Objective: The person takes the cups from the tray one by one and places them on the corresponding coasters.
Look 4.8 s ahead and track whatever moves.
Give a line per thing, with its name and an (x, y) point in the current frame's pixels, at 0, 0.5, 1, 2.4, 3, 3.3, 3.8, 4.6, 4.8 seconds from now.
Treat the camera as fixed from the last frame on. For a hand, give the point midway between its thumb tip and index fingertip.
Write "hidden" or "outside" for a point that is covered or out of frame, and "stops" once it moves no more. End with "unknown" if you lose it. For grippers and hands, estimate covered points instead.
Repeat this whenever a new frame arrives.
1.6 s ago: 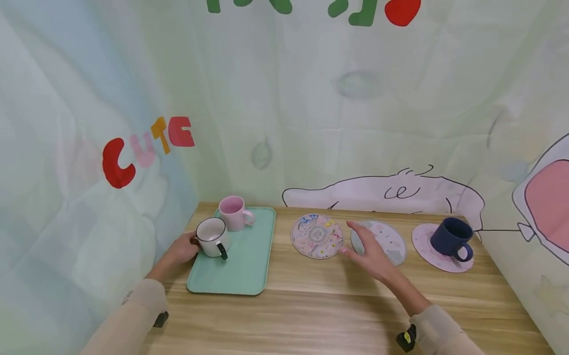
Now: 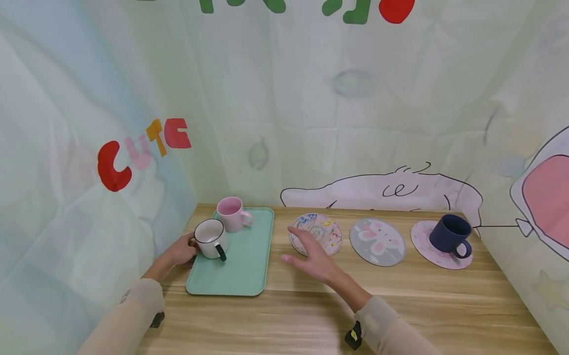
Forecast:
right hand: (276, 240) (264, 244) (253, 248) (226, 243) (221, 247) (218, 249) (215, 251) (210, 255) (210, 253)

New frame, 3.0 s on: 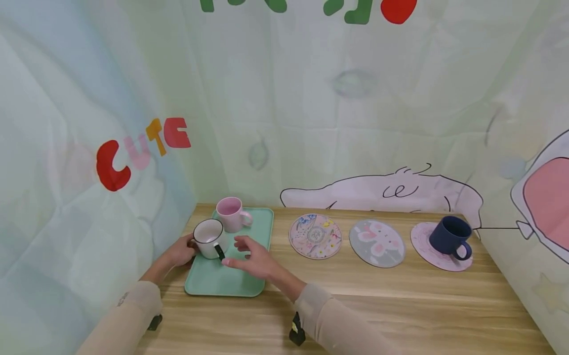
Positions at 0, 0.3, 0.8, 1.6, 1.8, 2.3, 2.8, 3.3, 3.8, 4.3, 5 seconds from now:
white mug with black rim and handle: (210, 239) (210, 239) (210, 239) (210, 239) (210, 239) (210, 239) (210, 238) (212, 242) (212, 245) (213, 246) (219, 249)
right hand: (220, 247) (217, 249) (214, 252) (209, 255) (209, 254) (207, 253) (208, 253) (212, 252) (215, 252) (216, 252) (222, 252)

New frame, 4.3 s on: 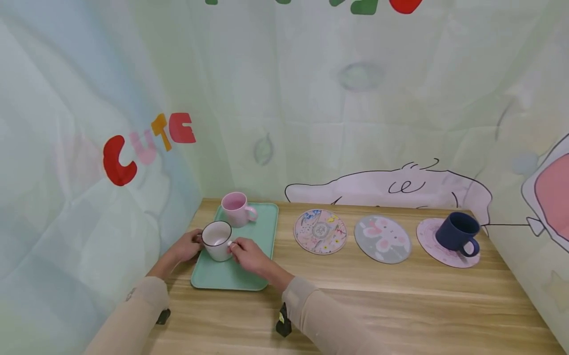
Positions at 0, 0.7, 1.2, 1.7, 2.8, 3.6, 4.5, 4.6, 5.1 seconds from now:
white mug with black rim and handle: (218, 242) (224, 244) (236, 239) (249, 233) (277, 228) (296, 222) (319, 220) (321, 219) (337, 218)
right hand: (221, 247) (227, 247) (239, 244) (252, 239) (279, 238) (297, 235) (317, 234) (319, 233) (335, 232)

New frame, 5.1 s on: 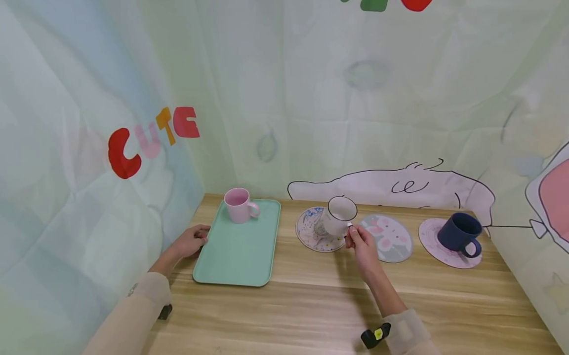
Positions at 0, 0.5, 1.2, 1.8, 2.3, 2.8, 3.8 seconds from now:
white mug with black rim and handle: (340, 216) (354, 216) (365, 216) (378, 218) (385, 223) stops
right hand: (337, 230) (350, 230) (362, 229) (373, 230) (379, 233) stops

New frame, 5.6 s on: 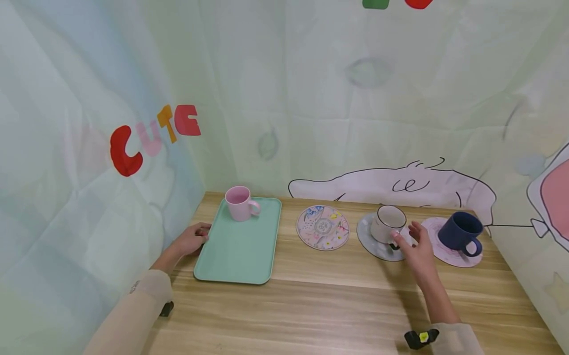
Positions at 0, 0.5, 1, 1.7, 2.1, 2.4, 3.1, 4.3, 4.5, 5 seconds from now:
right hand: (392, 225) (391, 218) (382, 210) (359, 204) (351, 205) (344, 204) (324, 204) (294, 206) (289, 205) (280, 203)

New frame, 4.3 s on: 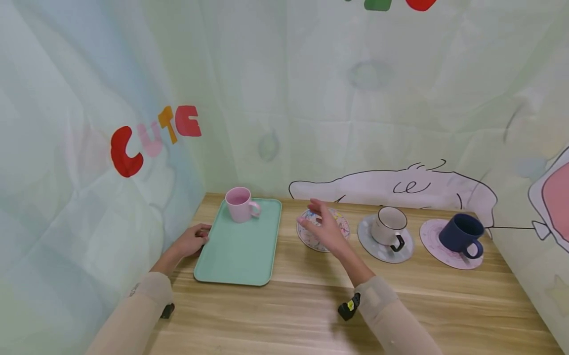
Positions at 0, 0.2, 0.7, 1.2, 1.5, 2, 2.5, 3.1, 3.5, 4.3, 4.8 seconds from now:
pink mug: (239, 204) (239, 204) (239, 204) (239, 204) (239, 204) (239, 204) (239, 204) (239, 204) (241, 204) (250, 209) (251, 211)
right hand: (294, 207) (290, 207) (281, 204) (270, 205) (265, 205) (260, 202) (254, 205) (246, 208) (244, 207) (247, 216) (248, 218)

